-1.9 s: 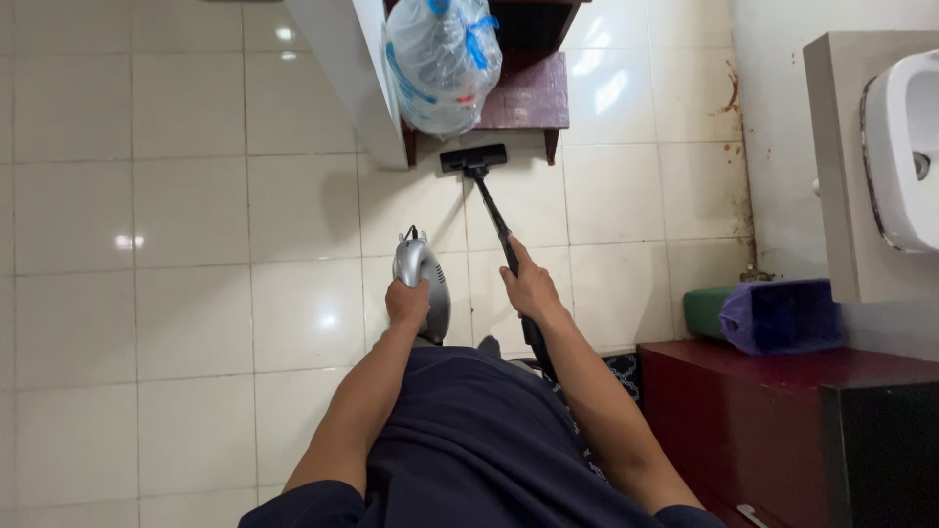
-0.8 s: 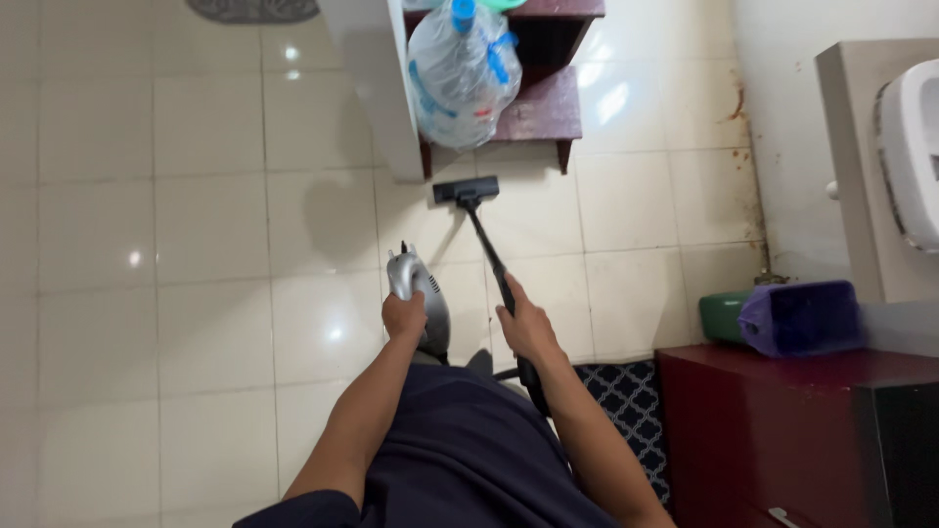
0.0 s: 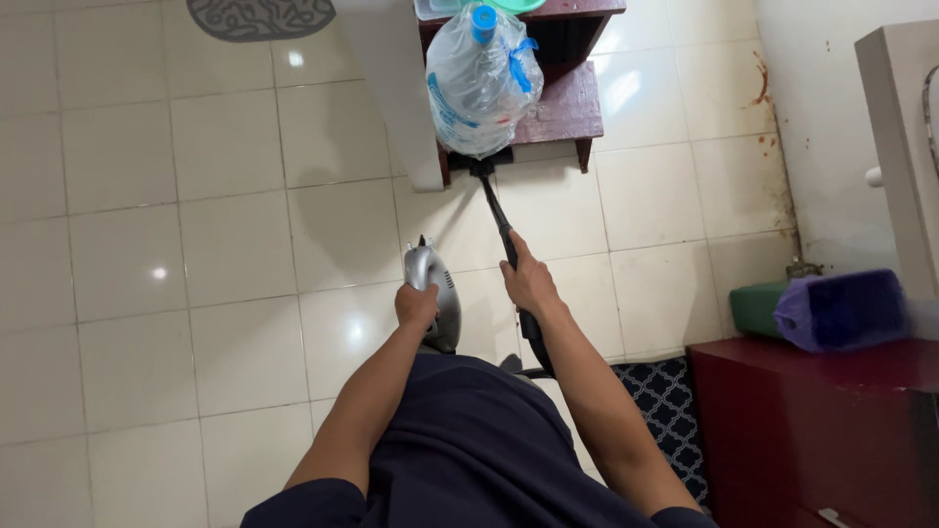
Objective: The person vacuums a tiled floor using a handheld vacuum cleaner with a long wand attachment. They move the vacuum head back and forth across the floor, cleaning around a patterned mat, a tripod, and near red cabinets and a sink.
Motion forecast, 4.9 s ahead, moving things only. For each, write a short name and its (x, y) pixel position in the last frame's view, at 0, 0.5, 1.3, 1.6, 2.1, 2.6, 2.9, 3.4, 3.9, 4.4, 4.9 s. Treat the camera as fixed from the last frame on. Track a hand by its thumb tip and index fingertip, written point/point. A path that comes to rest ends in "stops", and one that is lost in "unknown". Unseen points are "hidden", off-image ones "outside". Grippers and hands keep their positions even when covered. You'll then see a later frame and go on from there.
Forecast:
silver handheld vacuum cleaner body: (431, 287) (433, 288) (497, 296) (499, 267) (525, 271) (569, 297) (566, 281) (572, 265) (565, 288) (582, 321) (543, 337)
black vacuum wand with floor nozzle: (503, 232) (515, 244) (567, 248) (566, 217) (608, 236) (658, 255) (655, 229) (680, 221) (687, 243) (687, 286) (661, 288)
left hand: (433, 287)/(430, 296) (436, 287)/(434, 296) (499, 295)/(497, 304) (500, 266)/(497, 276) (531, 270)/(524, 278) (572, 300)/(565, 308) (568, 281)/(565, 292) (576, 263)/(565, 271) (566, 287)/(564, 297) (582, 323)/(581, 332) (545, 337)/(542, 344)
right hand: (506, 266)/(518, 235) (521, 287)/(532, 250) (573, 283)/(582, 249) (570, 244)/(581, 211) (630, 275)/(634, 241) (681, 291)/(681, 263) (668, 259)/(673, 229) (698, 255)/(705, 226) (707, 279)/(711, 252) (709, 326)/(707, 296) (678, 330)/(677, 297)

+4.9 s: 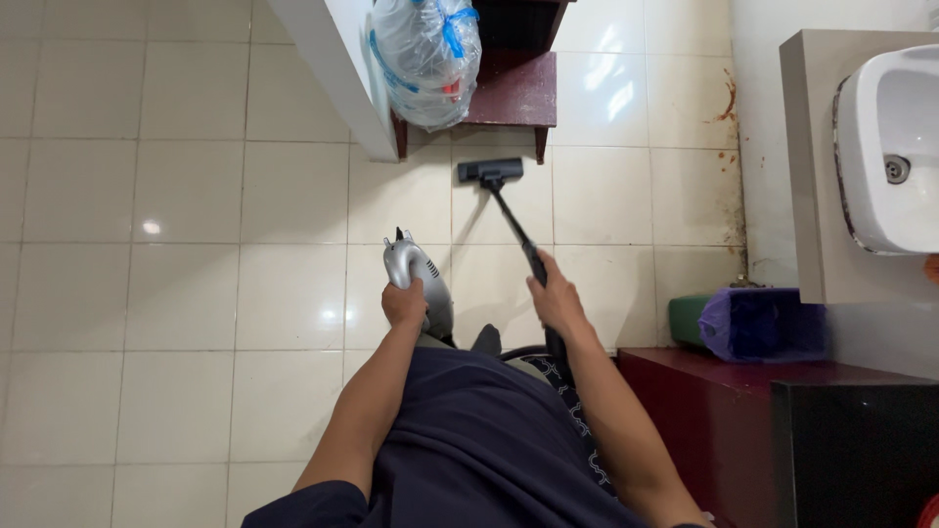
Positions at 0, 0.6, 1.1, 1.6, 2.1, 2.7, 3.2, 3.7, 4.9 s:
silver handheld vacuum cleaner body: (417, 280) (332, 267) (251, 277) (228, 289) (222, 313) (227, 330) (173, 279) (170, 273) (136, 308)
black vacuum wand with floor nozzle: (522, 238) (414, 219) (340, 238) (300, 246) (300, 271) (259, 299) (222, 241) (207, 250) (169, 314)
left hand: (417, 280)/(416, 288) (334, 266)/(332, 272) (251, 273)/(253, 282) (227, 284)/(230, 294) (220, 309)/(224, 317) (225, 328)/(226, 333) (170, 276)/(174, 286) (167, 264)/(170, 277) (134, 296)/(136, 311)
right hand: (530, 279)/(541, 250) (418, 254)/(435, 225) (344, 293)/(369, 267) (301, 292)/(327, 262) (301, 314)/(321, 282) (252, 345)/(283, 313) (211, 284)/(244, 256) (191, 305)/(225, 277) (146, 379)/(184, 345)

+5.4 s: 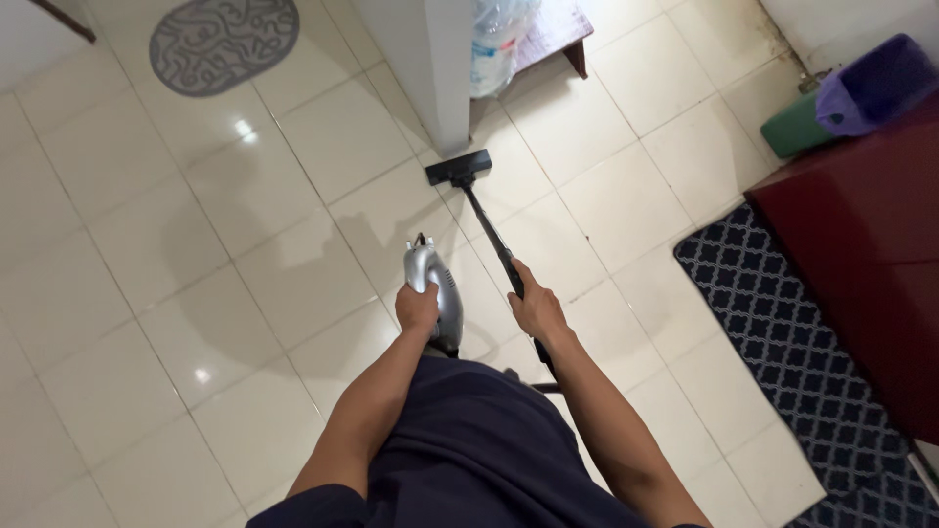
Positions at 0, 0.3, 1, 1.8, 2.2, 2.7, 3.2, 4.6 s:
silver handheld vacuum cleaner body: (433, 286) (414, 262) (436, 278) (487, 327) (496, 305) (499, 214) (516, 195) (538, 271)
black vacuum wand with floor nozzle: (494, 241) (473, 208) (486, 256) (536, 360) (546, 308) (578, 183) (587, 209) (624, 336)
left hand: (432, 284)/(429, 290) (414, 259)/(413, 268) (436, 276)/(430, 280) (488, 327)/(481, 329) (494, 311)/(484, 300) (502, 215)/(490, 219) (525, 195)/(508, 194) (546, 278)/(532, 263)
right hand: (511, 296)/(517, 257) (484, 274)/(492, 235) (488, 324)/(500, 286) (520, 440)/(550, 409) (525, 375)/(552, 347) (547, 235)/(576, 219) (540, 268)/(576, 265) (574, 376)/(611, 377)

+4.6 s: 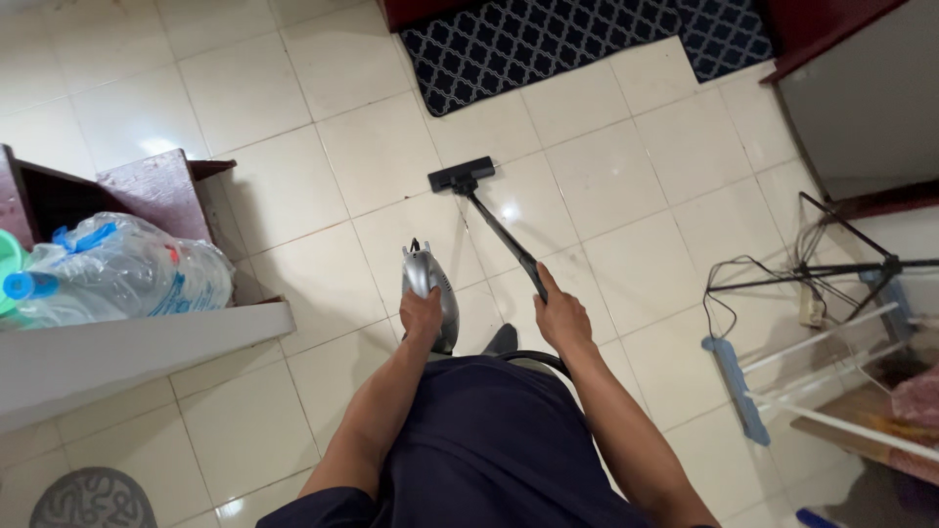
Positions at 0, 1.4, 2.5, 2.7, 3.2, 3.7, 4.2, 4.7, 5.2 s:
silver handheld vacuum cleaner body: (428, 290) (454, 189) (513, 217) (512, 214) (497, 164) (503, 149) (581, 182) (584, 200) (593, 191)
black vacuum wand with floor nozzle: (506, 239) (508, 138) (593, 159) (589, 146) (553, 92) (572, 88) (657, 133) (659, 107) (684, 137)
left hand: (437, 285)/(420, 294) (457, 182)/(443, 198) (516, 215)/(498, 225) (512, 208)/(505, 221) (504, 156)/(495, 175) (508, 136)/(494, 153) (589, 177)/(581, 191) (585, 195)/(574, 209) (599, 183)/(582, 196)
right hand: (535, 298)/(542, 260) (533, 197)/(540, 160) (631, 220)/(629, 184) (618, 200)/(617, 166) (584, 151)/(588, 120) (608, 149)/(610, 116) (697, 195)/(697, 162) (678, 147)/(678, 118) (712, 190)/(713, 156)

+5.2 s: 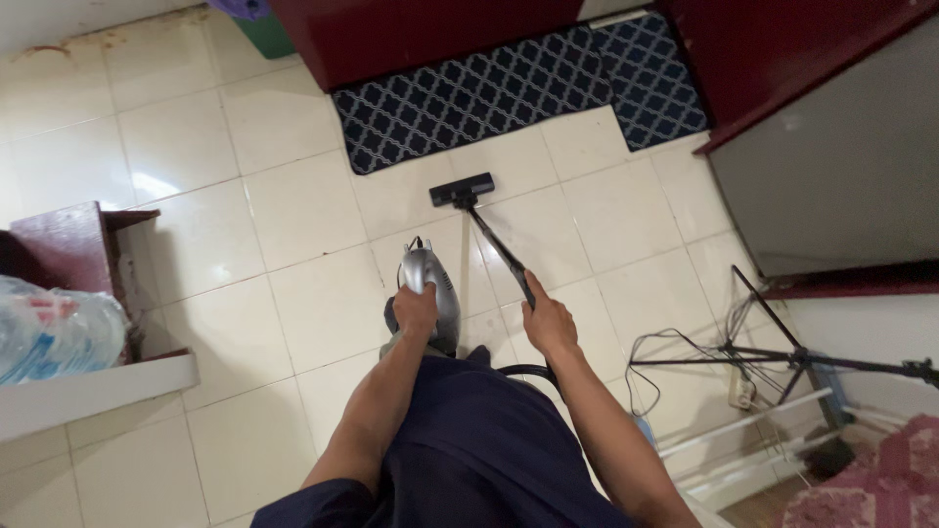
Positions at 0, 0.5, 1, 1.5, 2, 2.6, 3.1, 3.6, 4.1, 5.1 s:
silver handheld vacuum cleaner body: (428, 289) (459, 270) (451, 219) (435, 204) (465, 222) (518, 247) (477, 211) (475, 205) (526, 236) (536, 173)
black vacuum wand with floor nozzle: (499, 248) (514, 231) (489, 174) (482, 151) (529, 180) (576, 199) (545, 151) (548, 142) (619, 201) (606, 116)
left hand: (431, 283)/(420, 292) (458, 264)/(449, 273) (454, 210)/(449, 233) (436, 196)/(433, 218) (465, 213)/(455, 224) (518, 238)/(505, 246) (478, 203)/(469, 221) (476, 196)/(469, 216) (534, 229)/(520, 236) (539, 164)/(529, 183)
right hand: (525, 305)/(531, 269) (533, 295)/(543, 261) (506, 237)/(515, 202) (497, 212)/(504, 180) (551, 244)/(554, 210) (591, 265)/(597, 228) (557, 213)/(565, 178) (565, 201)/(570, 162) (648, 268)/(651, 227) (635, 175)/(632, 136)

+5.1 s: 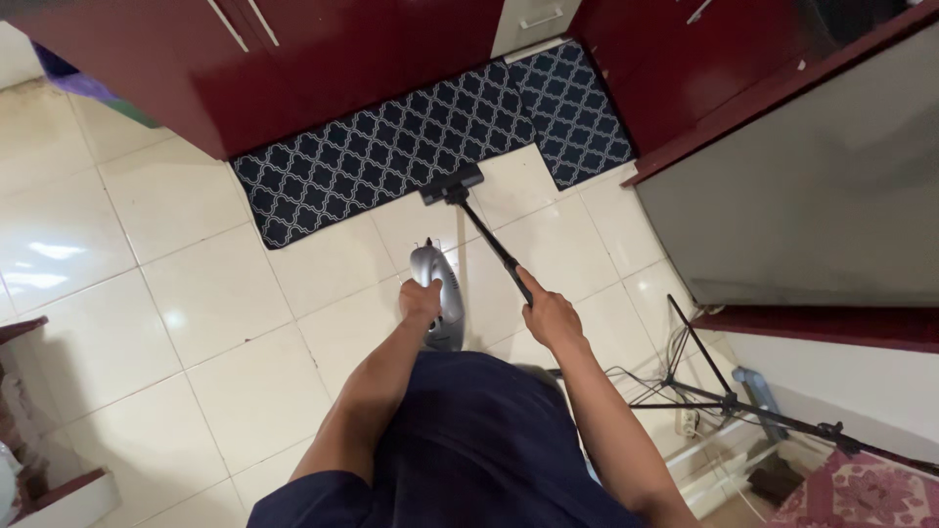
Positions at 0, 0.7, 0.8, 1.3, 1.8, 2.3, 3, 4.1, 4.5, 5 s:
silver handheld vacuum cleaner body: (436, 287) (467, 311) (483, 327) (512, 329) (497, 271) (489, 263) (536, 298) (501, 219) (500, 212) (493, 218)
black vacuum wand with floor nozzle: (493, 243) (540, 279) (565, 300) (586, 299) (563, 230) (565, 225) (628, 276) (597, 173) (603, 175) (595, 172)
left hand: (437, 279)/(430, 297) (472, 308)/(459, 315) (489, 323)/(474, 328) (514, 325)/(499, 326) (500, 267)/(486, 279) (491, 256)/(477, 267) (539, 299)/(522, 303) (504, 211)/(487, 220) (504, 203)/(488, 211) (497, 209)/(485, 222)
right hand: (529, 308)/(523, 262) (581, 348)/(574, 302) (608, 369)/(600, 323) (621, 363)/(616, 319) (600, 287)/(591, 244) (602, 286)/(594, 242) (664, 340)/(664, 299) (635, 239)/(635, 198) (650, 242)/(651, 200) (628, 243)/(634, 201)

